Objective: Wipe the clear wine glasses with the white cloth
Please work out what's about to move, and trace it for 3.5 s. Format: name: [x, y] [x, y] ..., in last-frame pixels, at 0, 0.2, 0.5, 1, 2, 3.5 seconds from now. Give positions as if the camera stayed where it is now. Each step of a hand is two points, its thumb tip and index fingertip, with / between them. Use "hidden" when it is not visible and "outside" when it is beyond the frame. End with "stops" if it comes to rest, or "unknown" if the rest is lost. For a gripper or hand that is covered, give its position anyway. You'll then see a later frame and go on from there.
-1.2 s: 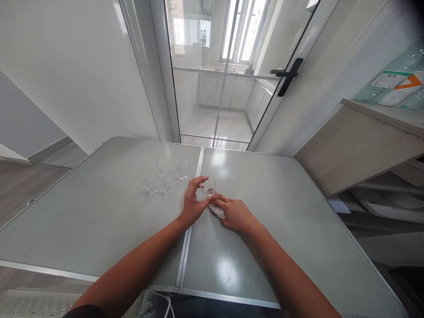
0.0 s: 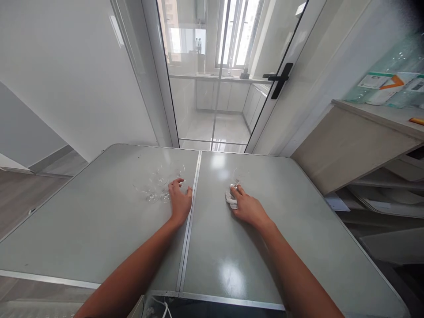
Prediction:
white cloth: [232, 201] [232, 200] [225, 205] [210, 206] [248, 183] [230, 208]
clear wine glass: [180, 174] [180, 174] [180, 176] [185, 179] [213, 190] [215, 214]
left hand: [189, 188]/[185, 181] [189, 187]/[178, 180] [189, 184]/[177, 175] [190, 181]/[184, 174] [214, 199]/[209, 182] [223, 222]/[219, 220]
right hand: [237, 208]/[230, 189] [238, 207]/[232, 193] [231, 209]/[231, 211] [218, 208]/[212, 204] [253, 192]/[251, 193] [230, 211]/[226, 206]

